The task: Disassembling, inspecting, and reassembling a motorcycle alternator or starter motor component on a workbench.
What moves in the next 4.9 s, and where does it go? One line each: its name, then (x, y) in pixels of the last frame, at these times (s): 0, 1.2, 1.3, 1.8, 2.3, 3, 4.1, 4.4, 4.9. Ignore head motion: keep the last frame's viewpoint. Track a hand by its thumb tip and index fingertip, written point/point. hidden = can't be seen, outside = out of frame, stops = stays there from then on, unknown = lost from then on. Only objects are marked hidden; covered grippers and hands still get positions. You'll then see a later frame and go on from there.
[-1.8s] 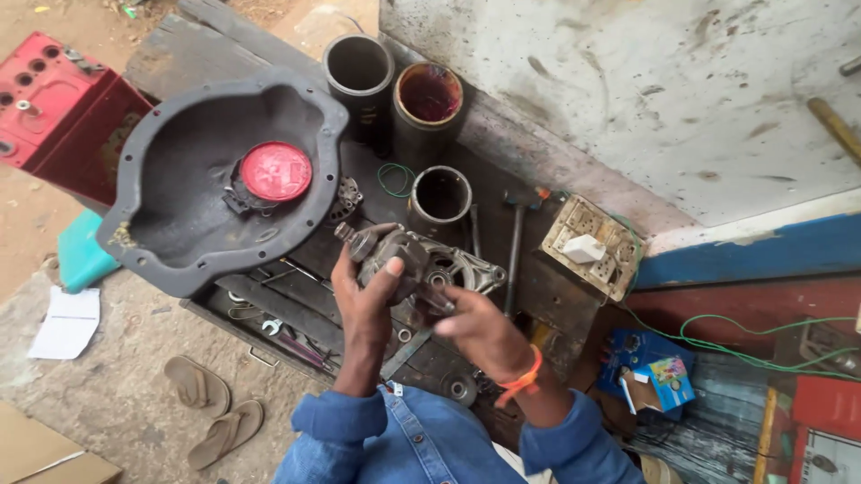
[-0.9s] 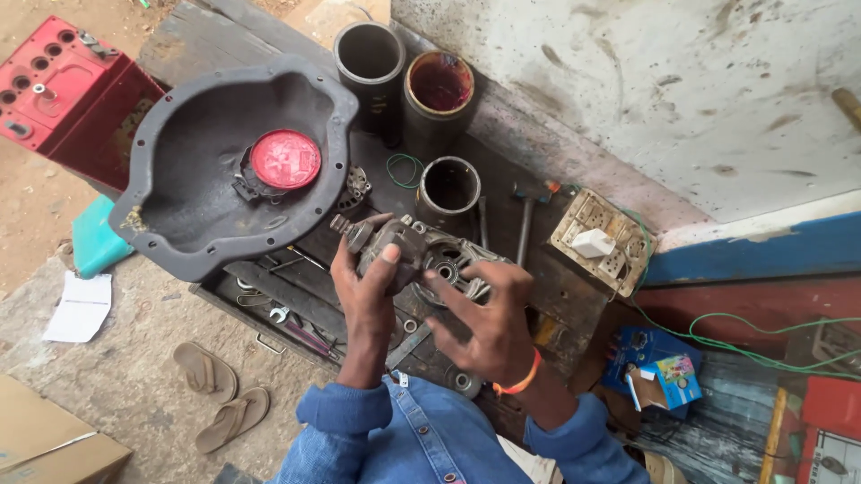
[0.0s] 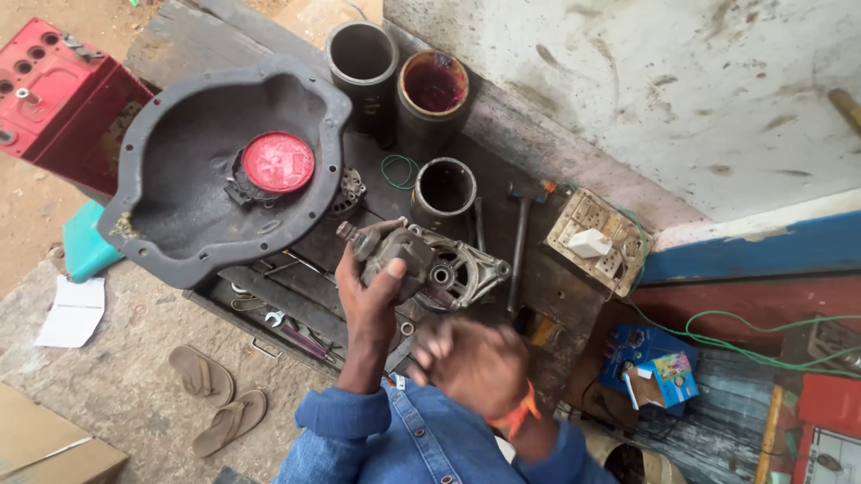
right hand: (462, 341)/(448, 302) (455, 330)/(428, 299) (450, 342)/(436, 301) (431, 340)/(435, 279) (429, 325)/(438, 277) (429, 327)/(429, 296) (440, 332)/(435, 295) (425, 342)/(426, 298) (464, 333)/(439, 285)

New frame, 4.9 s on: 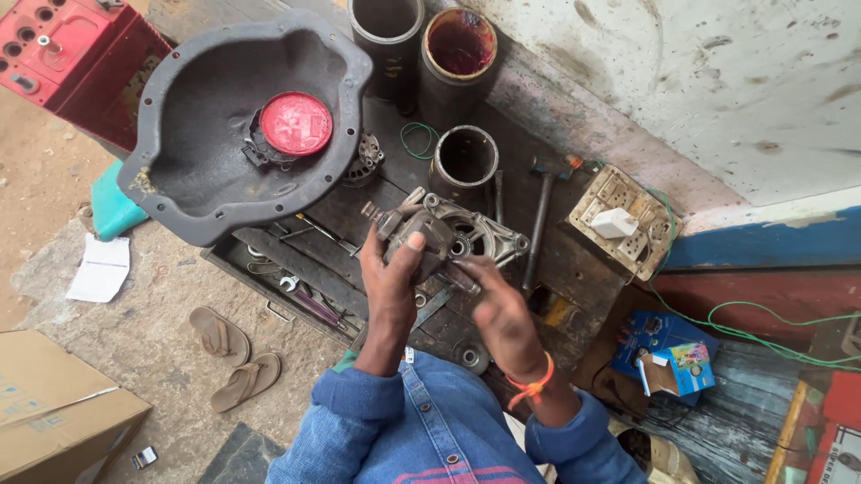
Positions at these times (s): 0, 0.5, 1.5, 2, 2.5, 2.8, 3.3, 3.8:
alternator rotor with shaft: (418, 243) (409, 237) (405, 250) (375, 243) (331, 236) (326, 226) (323, 222) (322, 217)
left hand: (414, 238)/(412, 206) (408, 234)/(406, 204) (399, 247)/(395, 211) (370, 245)/(373, 215) (318, 226)/(330, 203) (314, 210)/(325, 197) (310, 204)/(324, 190) (310, 203)/(323, 192)
right hand: (480, 311)/(456, 259) (459, 322)/(479, 254) (514, 299)/(443, 279) (401, 324)/(419, 270) (373, 305)/(376, 254) (365, 286)/(354, 246) (392, 291)/(384, 263) (350, 298)/(341, 241)

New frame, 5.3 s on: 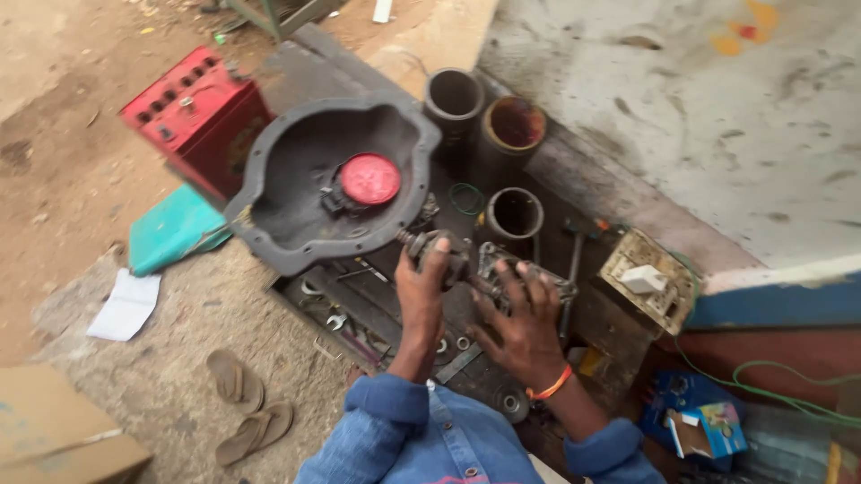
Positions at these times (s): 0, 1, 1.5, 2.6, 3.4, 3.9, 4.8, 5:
alternator rotor with shaft: (441, 258) (523, 259) (539, 266) (536, 280) (557, 274) stops
gray alternator end housing: (517, 280) (517, 280) (517, 280) (517, 280) (517, 280) (517, 280) (517, 280) (532, 292)
left hand: (438, 245)/(439, 238) (542, 273)/(518, 238) (550, 294)/(550, 250) (539, 309)/(538, 248) (537, 298)/(514, 243) (556, 290)/(562, 243) (555, 282)/(538, 233) (566, 311)/(564, 257)
right hand: (474, 325)/(480, 294) (554, 313)/(565, 290) (574, 313)/(592, 289) (587, 290)/(610, 279) (592, 362)/(624, 346) (609, 326)/(620, 320) (574, 297)/(611, 287) (590, 282)/(594, 270)

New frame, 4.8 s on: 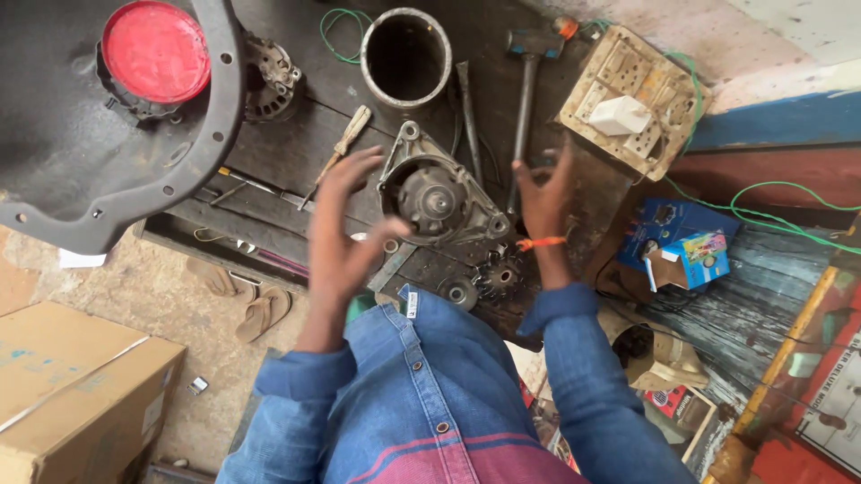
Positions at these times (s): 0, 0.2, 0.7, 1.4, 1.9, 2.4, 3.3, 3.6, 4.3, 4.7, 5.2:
alternator rotor with shaft: (432, 199) (432, 199) (425, 203) (410, 197) (356, 244) (359, 219) (377, 225) (285, 253) (413, 222) hidden hidden
gray alternator end housing: (437, 188) (442, 189) (432, 188) (421, 178) (413, 181) (424, 170) (440, 187) (438, 186) (434, 195) (520, 268) (508, 359)
left hand: (420, 230)/(375, 155) (463, 243)/(444, 163) (384, 167)/(381, 140) (357, 184)/(367, 131) (334, 158)/(344, 137) (372, 167)/(389, 153) (382, 175)/(390, 167) (386, 170)/(388, 159) (396, 178)/(404, 152) (448, 316)/(496, 212) (517, 398)/(557, 317)
right hand: (512, 168)/(564, 135) (505, 174)/(523, 136) (478, 199)/(496, 161) (472, 199)/(502, 162) (365, 256)/(420, 137) (347, 167)/(344, 129) (374, 204)/(396, 146) (305, 279)/(272, 197) (398, 239)/(429, 184) (567, 327)/(563, 262) (646, 360)/(609, 314)

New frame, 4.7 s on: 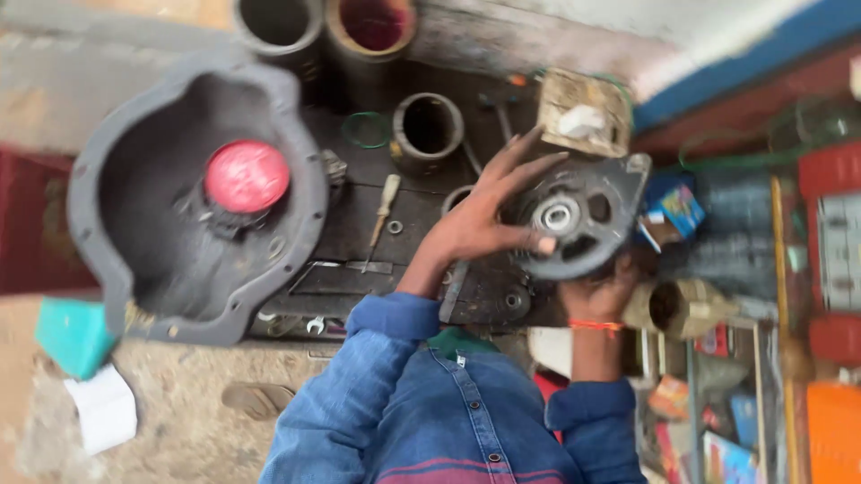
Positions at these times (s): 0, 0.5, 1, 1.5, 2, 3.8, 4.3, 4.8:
gray alternator end housing: (572, 215) (603, 312) (641, 313) (613, 292) (626, 282) (606, 313) hidden hidden
finned metal cooling fan: (532, 263) (532, 263) (532, 263) (532, 263) (532, 263) (541, 285) (511, 287) (462, 305)
left hand: (553, 243)/(560, 154) (613, 322)/(604, 262) (658, 316)/(613, 282) (638, 288)/(595, 274) (633, 289)/(598, 267) (535, 316)/(540, 264) (509, 310)/(508, 277) (453, 327)/(435, 299)
right hand: (629, 231)/(601, 196) (686, 260)/(641, 242) (648, 266)/(613, 277) (642, 266)/(611, 269) (642, 263)/(647, 242) (586, 312)/(653, 277) unknown

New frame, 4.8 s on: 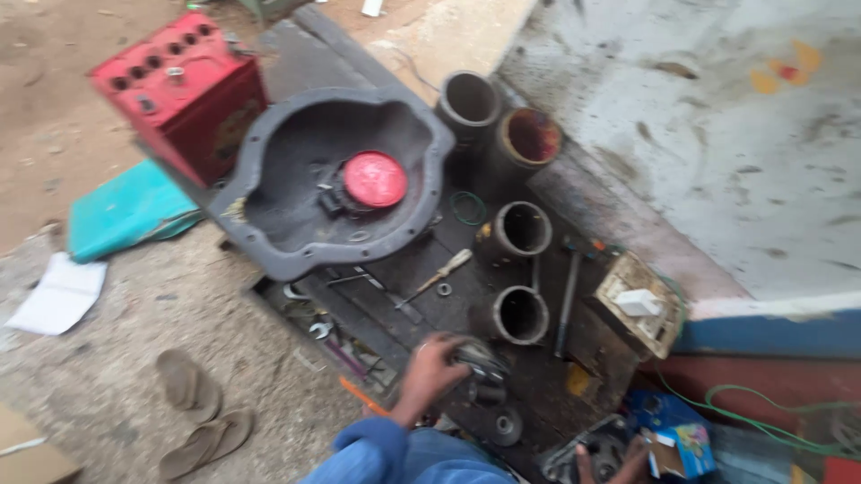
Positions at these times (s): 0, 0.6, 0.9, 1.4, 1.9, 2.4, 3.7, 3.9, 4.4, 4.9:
finned metal cooling fan: (479, 362) (447, 257) stops
small flanged steel sleeve: (487, 393) (487, 393) (487, 393) (487, 393) (604, 433) (600, 420) (598, 467) (599, 465) (613, 481) outside
left hand: (464, 370)/(464, 338) (441, 282)/(431, 248) (434, 295)/(429, 256) (479, 388)/(490, 363) (609, 451)/(609, 416) (613, 450)/(619, 421) (599, 473)/(625, 454) (599, 471)/(623, 451) (608, 482)/(624, 458) outside/(621, 458)

